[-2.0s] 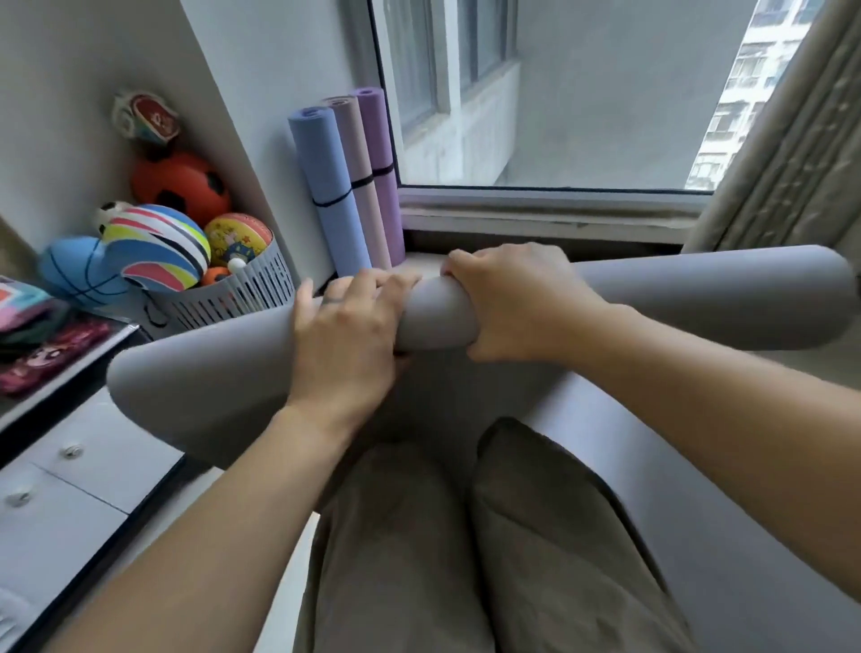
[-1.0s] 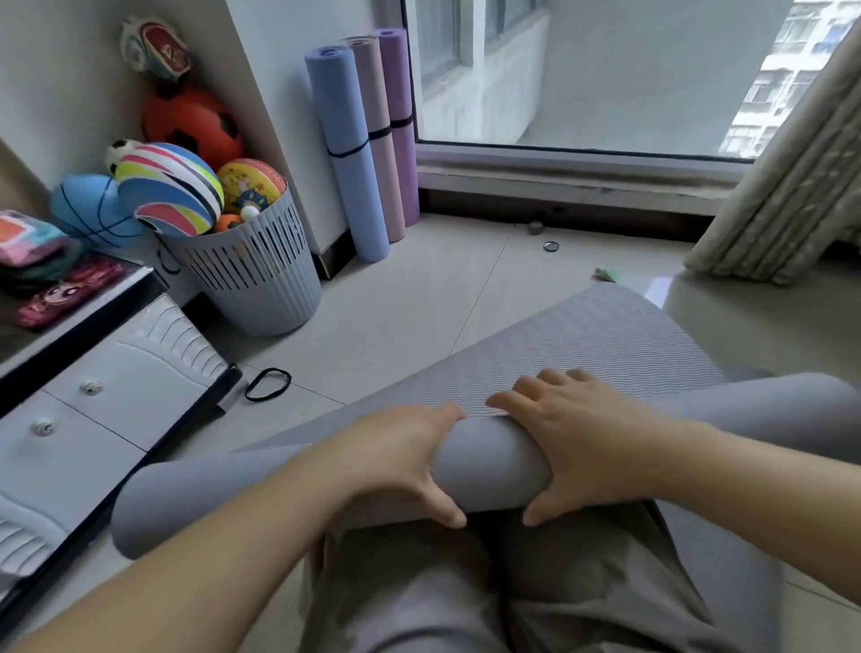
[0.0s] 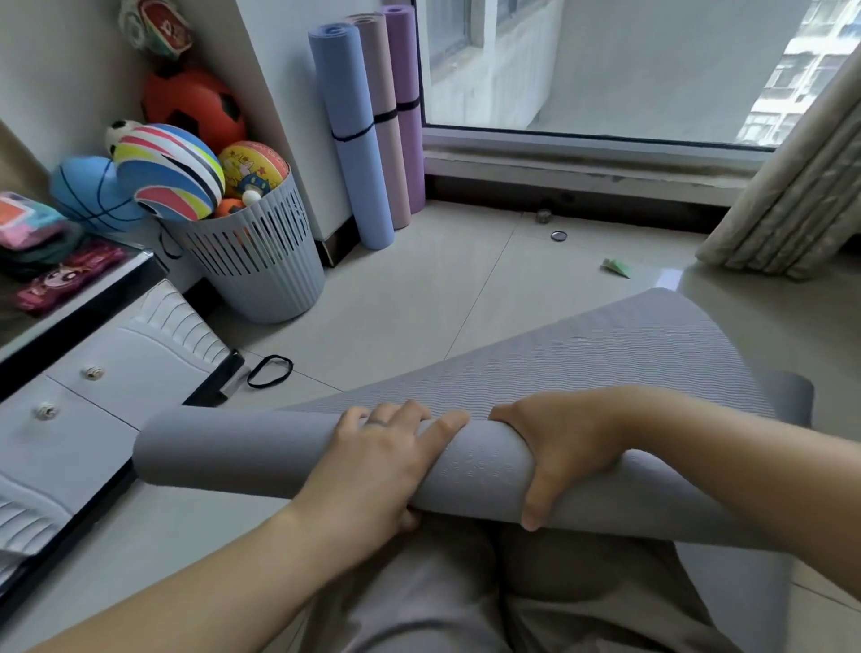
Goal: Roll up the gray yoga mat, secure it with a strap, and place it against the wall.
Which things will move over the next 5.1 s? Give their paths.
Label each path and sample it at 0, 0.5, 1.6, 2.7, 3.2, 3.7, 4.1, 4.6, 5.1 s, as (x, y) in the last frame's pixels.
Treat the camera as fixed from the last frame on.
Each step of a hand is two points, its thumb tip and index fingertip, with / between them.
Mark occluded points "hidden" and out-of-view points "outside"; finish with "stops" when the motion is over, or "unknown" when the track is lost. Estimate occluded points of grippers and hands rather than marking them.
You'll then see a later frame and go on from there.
gray yoga mat: (478, 471) (475, 434) (497, 478) (494, 499) (486, 468) (490, 441) (508, 513) (511, 469) (499, 441)
left hand: (393, 543)/(445, 422) (433, 470)/(472, 360) (454, 521)/(498, 412) (449, 545)/(493, 453) (459, 518)/(490, 408) (457, 497)/(482, 383) (483, 560)/(522, 452) (487, 515)/(501, 395) (476, 497)/(494, 372)
right hand: (518, 530)/(489, 450) (514, 479)/(482, 388) (520, 531)/(493, 416) (522, 556)/(487, 419) (515, 530)/(493, 414) (512, 498)/(499, 402) (526, 577)/(495, 434) (532, 533)/(505, 411) (517, 491)/(500, 387)

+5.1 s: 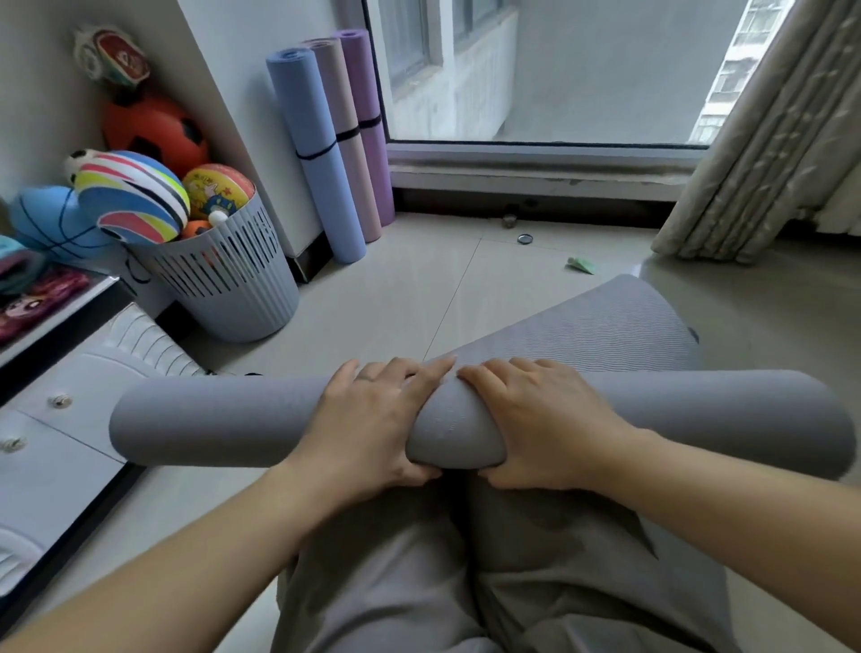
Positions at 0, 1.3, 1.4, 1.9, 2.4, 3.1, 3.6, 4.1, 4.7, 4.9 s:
gray yoga mat: (455, 423) (441, 443) (433, 441) (420, 336) (457, 453) (435, 388) (441, 478) (438, 434) (442, 446) (447, 474)
left hand: (437, 477)/(447, 360) (429, 494)/(435, 370) (423, 486)/(432, 371) (394, 372)/(413, 242) (431, 501)/(453, 389) (408, 423)/(429, 311) (422, 521)/(435, 399) (420, 480)/(425, 355) (417, 494)/(434, 388) (429, 517)/(440, 436)
right hand: (473, 467)/(454, 373) (460, 500)/(429, 376) (458, 504)/(414, 368) (442, 388)/(418, 287) (493, 513)/(445, 379) (461, 433)/(445, 338) (473, 526)/(436, 419) (464, 481)/(421, 383) (472, 491)/(435, 385) (481, 525)/(439, 422)

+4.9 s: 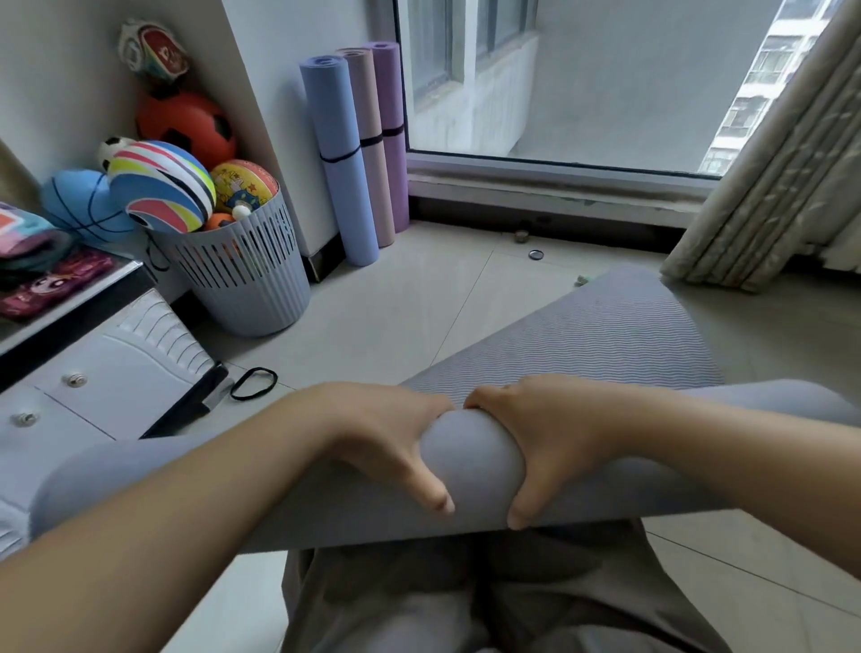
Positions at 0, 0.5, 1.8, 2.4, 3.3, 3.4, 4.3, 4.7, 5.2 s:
gray yoga mat: (471, 471) (468, 442) (466, 434) (437, 356) (437, 488) (426, 486) (475, 417) (490, 465) (484, 446)
left hand: (455, 511)/(463, 435) (463, 461)/(468, 390) (441, 470)/(474, 362) (387, 402)/(426, 296) (400, 545)/(437, 408) (395, 543)/(433, 410) (452, 457)/(472, 334) (469, 515)/(489, 368) (480, 467)/(490, 368)
right hand: (504, 523)/(463, 422) (505, 506)/(469, 388) (495, 497)/(460, 370) (442, 404)/(426, 297) (468, 520)/(427, 411) (461, 511)/(426, 411) (496, 465)/(462, 351) (526, 527)/(469, 392) (506, 514)/(469, 370)

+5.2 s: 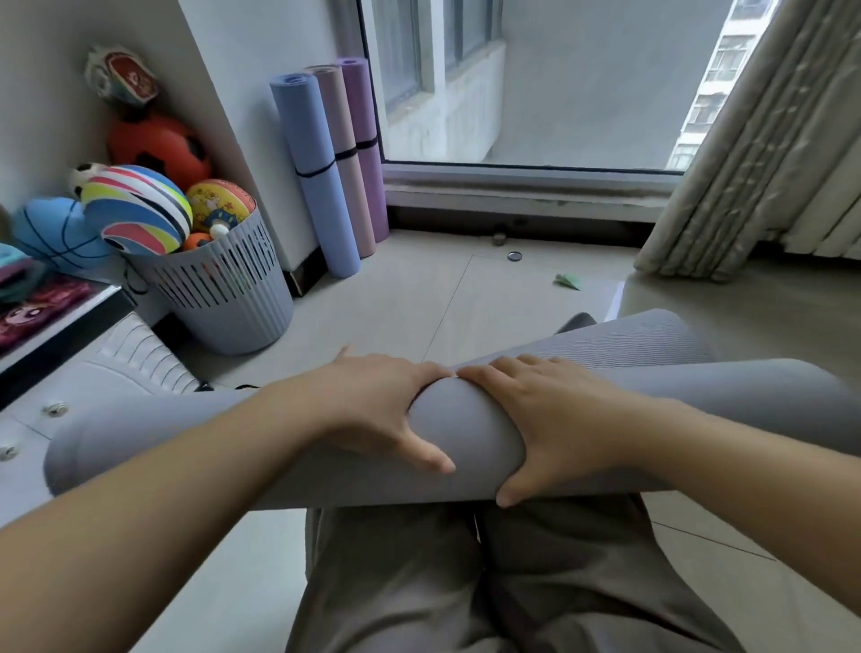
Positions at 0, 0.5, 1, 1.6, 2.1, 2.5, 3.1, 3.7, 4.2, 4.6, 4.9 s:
gray yoga mat: (465, 439) (449, 416) (471, 437) (457, 407) (462, 390) (483, 386) (461, 387) (447, 399) (456, 378) (476, 384) (464, 402)
left hand: (462, 459)/(468, 365) (441, 460)/(447, 355) (461, 485)/(485, 374) (439, 400)/(451, 335) (438, 461)/(444, 350) (438, 443)/(454, 326) (438, 424)/(438, 337) (413, 422)/(436, 338) (423, 425)/(434, 322) (450, 425)/(477, 304) (440, 460)/(433, 346)
right hand: (489, 501)/(447, 368) (457, 470)/(442, 364) (489, 478)/(458, 402) (446, 451)/(441, 332) (501, 466)/(477, 343) (523, 438)/(488, 320) (504, 418)/(460, 330) (478, 437)/(461, 346) (486, 440)/(472, 326) (518, 453)/(487, 319) (512, 452)/(472, 348)

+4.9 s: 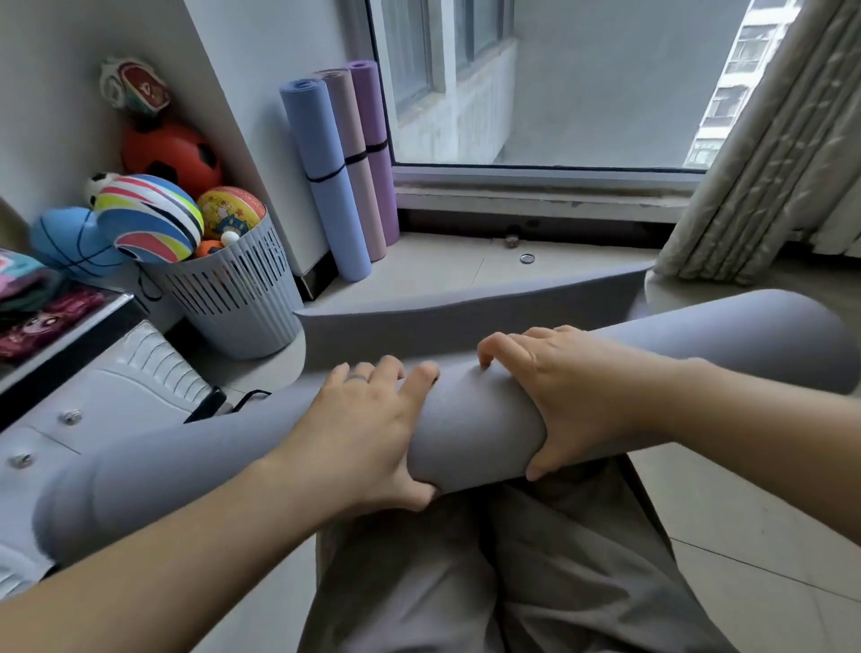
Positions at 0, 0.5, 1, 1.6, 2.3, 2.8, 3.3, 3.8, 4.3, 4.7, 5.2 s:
gray yoga mat: (471, 424) (450, 406) (444, 376) (455, 447) (458, 401) (464, 408) (473, 444) (474, 428) (461, 390) (463, 362) (469, 358)
left hand: (446, 486)/(439, 364) (414, 437)/(423, 342) (414, 423)/(405, 309) (412, 493)/(411, 382) (426, 458)/(435, 328) (413, 462)/(437, 313) (434, 495)/(443, 370) (473, 455)/(454, 351) (451, 416)/(438, 322) (422, 361)/(417, 311) (437, 371)/(438, 266)
right hand: (522, 478)/(480, 366) (485, 432)/(463, 339) (491, 429)/(468, 325) (493, 510)/(475, 393) (514, 487)/(476, 339) (524, 478)/(472, 333) (519, 504)/(479, 370) (482, 343)/(458, 288) (492, 256)/(485, 260) (490, 270)/(485, 268) (482, 284)/(483, 289)

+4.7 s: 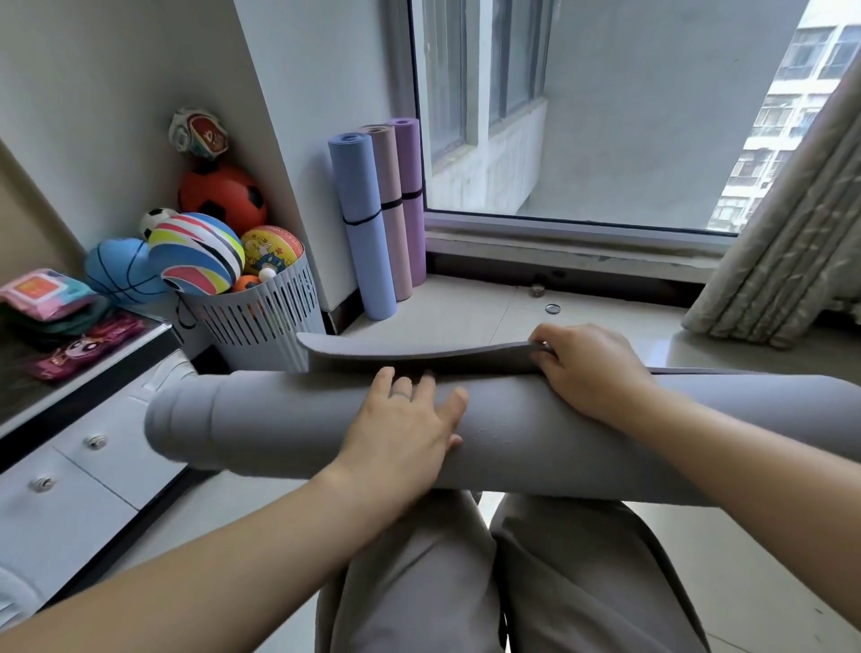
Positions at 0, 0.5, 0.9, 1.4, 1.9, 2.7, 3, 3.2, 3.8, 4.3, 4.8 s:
gray yoga mat: (500, 431) (508, 428) (518, 430) (519, 425) (543, 323) (506, 357) (513, 358) (524, 359) (548, 366) (552, 371) (550, 386)
left hand: (459, 427)/(456, 373) (474, 439)/(483, 332) (527, 452)/(526, 371) (543, 413)/(512, 360) (501, 358)/(480, 274) (461, 371)/(473, 346) (461, 280)/(473, 302) (479, 283)/(480, 307) (483, 148)/(492, 275) (526, 199)/(508, 278) (522, 274)/(530, 317)
right hand: (533, 337)/(526, 333) (525, 352)/(524, 355) (537, 377)/(548, 369) (661, 424)/(738, 478) (608, 264)/(659, 286) (508, 378)/(553, 296) (542, 337)/(542, 301) (606, 237)/(547, 295) (588, 185)/(571, 228) (585, 232)/(568, 256) (581, 261)/(564, 286)

